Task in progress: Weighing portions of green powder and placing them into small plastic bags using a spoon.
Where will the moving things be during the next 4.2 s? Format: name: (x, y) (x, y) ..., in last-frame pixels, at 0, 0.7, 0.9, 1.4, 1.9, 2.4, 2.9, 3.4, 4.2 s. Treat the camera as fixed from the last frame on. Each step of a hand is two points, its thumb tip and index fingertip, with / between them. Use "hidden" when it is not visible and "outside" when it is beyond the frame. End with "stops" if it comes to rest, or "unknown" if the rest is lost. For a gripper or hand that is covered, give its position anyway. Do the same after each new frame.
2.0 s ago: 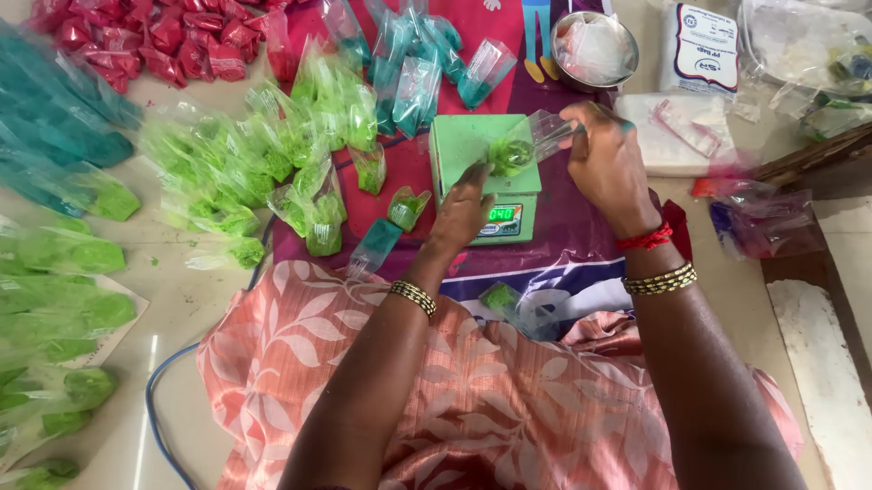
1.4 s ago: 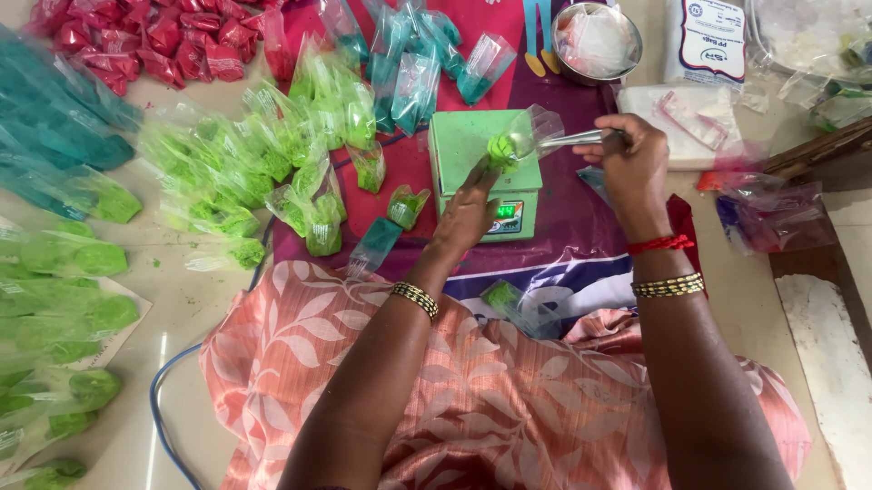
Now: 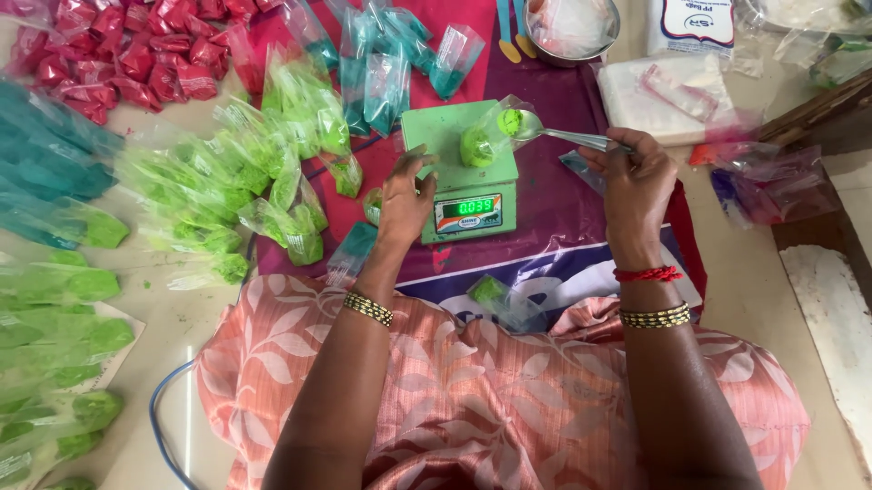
steel spoon: (565, 135) (558, 144) (558, 143) (554, 143) (540, 140) (554, 141) (603, 141) (639, 167) (653, 175)
small bag of green powder: (484, 142) (484, 142) (484, 142) (484, 142) (477, 139) (479, 142) (484, 141) (484, 141) (492, 126)
left hand: (432, 176)/(433, 157) (434, 176)/(434, 158) (433, 176)/(434, 158) (434, 176)/(435, 158) (472, 203)/(478, 169) (469, 197)/(466, 164) (450, 191)/(447, 165) (431, 200)/(431, 180) (509, 161)/(512, 129)
right hand: (614, 144)/(605, 133) (602, 151)/(596, 142) (606, 152)/(598, 141) (603, 154)/(596, 144) (583, 149)/(577, 141) (608, 154)/(602, 143) (668, 173)/(664, 163) (703, 203)/(700, 192) (714, 214)/(711, 201)

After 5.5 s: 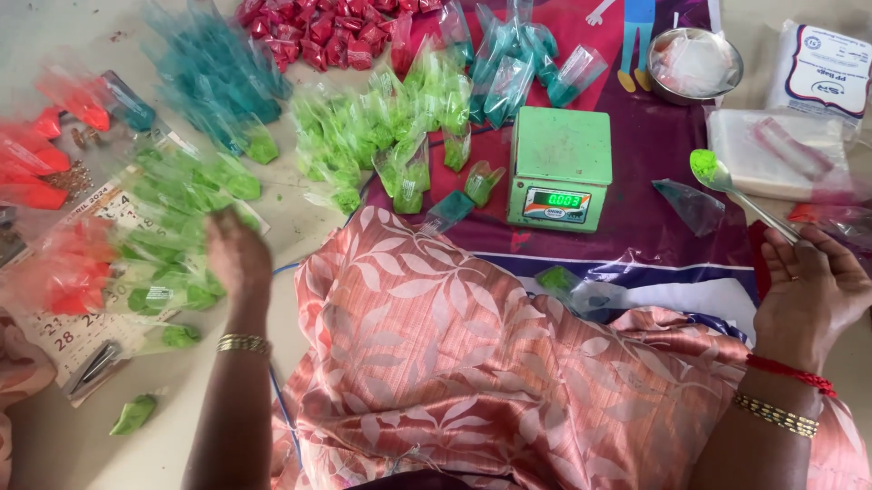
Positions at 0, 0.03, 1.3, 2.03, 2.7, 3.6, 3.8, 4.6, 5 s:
steel spoon: (749, 204) (751, 204) (755, 196) (748, 192) (670, 205) (587, 206) (539, 190) (500, 194) (700, 203)
small bag of green powder: hidden hidden (405, 95) (577, 133) (556, 130) (556, 130) (556, 130) (556, 130) (549, 139)
left hand: (242, 229)/(229, 208) (261, 221)/(249, 201) (418, 117)/(409, 116) (583, 109)/(576, 106) (476, 160)/(476, 153) (469, 167)/(476, 158) (472, 172)/(477, 158) (478, 176)/(480, 159) (532, 142)/(541, 115)
right hand: (802, 246)/(807, 232) (803, 245)/(806, 232) (818, 241)/(817, 230) (811, 239)/(809, 228) (728, 239)/(727, 229) (639, 228)/(635, 221) (587, 211)/(582, 203) (521, 211)/(507, 197) (743, 252)/(742, 239)

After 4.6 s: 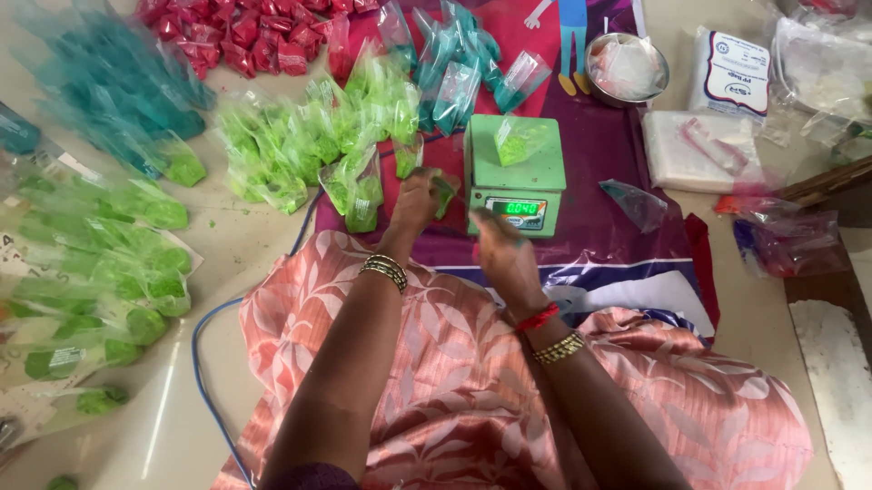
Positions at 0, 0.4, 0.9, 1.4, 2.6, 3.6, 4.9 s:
steel spoon: (466, 208) (652, 205) (650, 215) (634, 217) (626, 220) (678, 198) (648, 216)
small bag of green powder: (516, 143) (509, 152) (505, 163) (224, 235) hidden hidden hidden
small bag of green powder: hidden hidden hidden hidden (304, 125) (507, 150) (410, 144)
left hand: (436, 188)/(436, 171) (493, 155)/(499, 129) (498, 139)/(502, 133) (203, 226)/(210, 223) (286, 97)/(292, 103) (503, 120)/(505, 103) (390, 119)/(392, 117)
right hand: (488, 223)/(473, 211) (693, 248)/(691, 236) (691, 252)/(691, 244) (675, 252)/(669, 244) (667, 251)/(665, 244) (721, 246)/(717, 234) (691, 258)/(689, 249)

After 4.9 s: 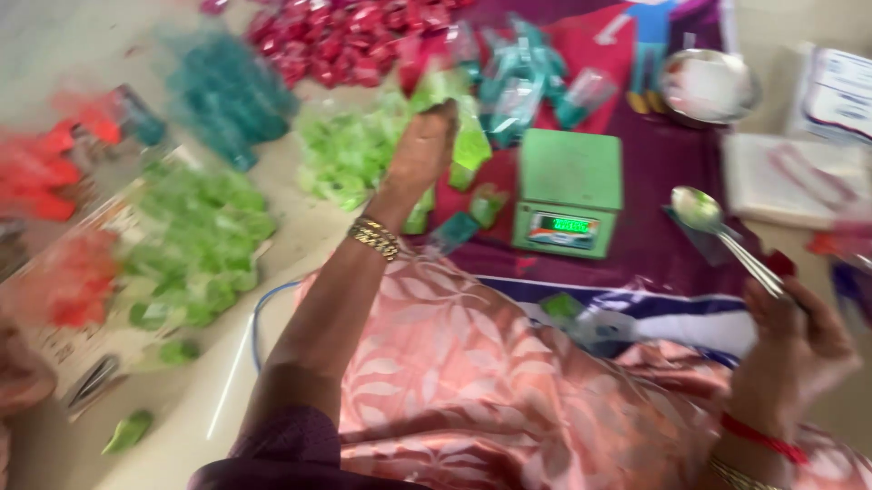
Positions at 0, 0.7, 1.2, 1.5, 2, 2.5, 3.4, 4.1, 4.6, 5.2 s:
steel spoon: (729, 242) (712, 257) (709, 252) (723, 253) (728, 249) (752, 246) (738, 237) (683, 180) (594, 128) (607, 137)
small bag of green powder: (467, 147) (254, 214) hidden hidden hidden hidden hidden hidden hidden hidden
small bag of green powder: hidden hidden hidden hidden (318, 219) (523, 146) (574, 149) (574, 149) (574, 149) (563, 146)
left hand: (450, 122)/(452, 119) (248, 159)/(248, 149) (308, 146)/(314, 142) (266, 118)/(267, 110) (308, 214)/(314, 214) (516, 126)/(521, 126) (465, 186)/(466, 179) (497, 199)/(497, 189) (539, 181)/(536, 163) (557, 179)/(547, 145)
right hand: (781, 297)/(780, 287) (767, 306)/(762, 295) (769, 293)/(764, 283) (782, 301)/(774, 291) (785, 295)/(787, 285) (809, 301)/(808, 289) (795, 292)/(790, 278) (743, 223)/(742, 200) (619, 137)/(607, 114) (664, 136)/(658, 127)

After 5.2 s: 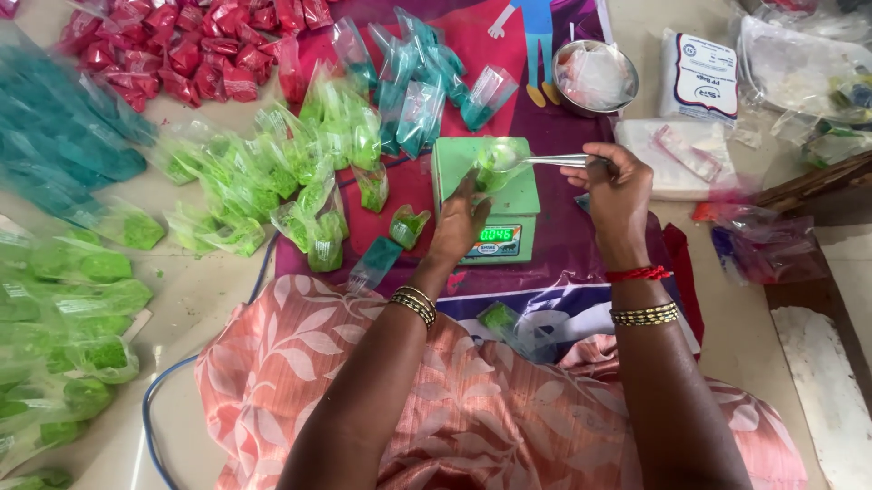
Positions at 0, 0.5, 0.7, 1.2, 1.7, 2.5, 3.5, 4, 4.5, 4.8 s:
steel spoon: (538, 159) (549, 180) (502, 209) (449, 223) (561, 182) (653, 201) (653, 215) (640, 220) (634, 225) (642, 225)
small bag of green powder: (493, 166) (500, 168) (500, 168) (500, 168) (500, 168) (500, 168) (384, 191) (171, 266) hidden hidden
small bag of green powder: (178, 161) (178, 161) (178, 161) (178, 161) (178, 161) (178, 161) (178, 161) (178, 161) (189, 161) (202, 170)
left hand: (491, 199)/(476, 166) (411, 203)/(413, 201) (408, 207)/(409, 207) (412, 209)/(418, 199) (413, 204)/(415, 195) (444, 198)/(447, 182) (365, 174)/(363, 167) (155, 261)/(152, 256) (176, 171)/(174, 153) (173, 146)/(167, 128)
right hand: (590, 157)/(583, 148) (616, 198)/(611, 188) (562, 218)/(557, 210) (474, 246)/(465, 232) (626, 214)/(625, 199) (714, 241)/(713, 229) (709, 253)/(712, 249) (696, 257)/(692, 245) (688, 260)/(684, 251) (707, 255)/(704, 242)

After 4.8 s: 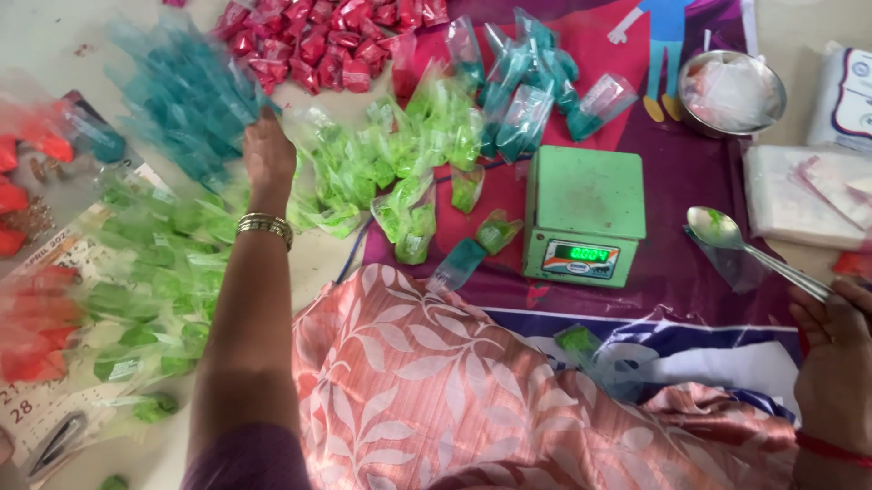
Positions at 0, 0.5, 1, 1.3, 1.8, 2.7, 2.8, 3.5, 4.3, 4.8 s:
steel spoon: (756, 253) (771, 254) (785, 240) (755, 240) (747, 244) (741, 244) (747, 244) (763, 262) (520, 228) (506, 228)
small bag of green powder: (296, 157) (547, 163) (578, 179) stops
left hand: (274, 133)/(271, 117) (536, 132)/(547, 118) (531, 165)/(541, 135) (284, 199)/(279, 194) (276, 173)/(276, 165) (309, 175)/(322, 179) (307, 178)/(323, 179) (455, 190)/(455, 183) (476, 213)/(482, 203) (476, 212)/(488, 204)
right hand: (844, 301)/(841, 285) (852, 303)/(852, 291) (861, 298)/(862, 286) (829, 292)/(834, 288) (822, 300)/(826, 290) (823, 293)/(823, 289) (826, 292)/(827, 289) (848, 308)/(848, 297) (543, 231)/(540, 213) (517, 233)/(511, 217)

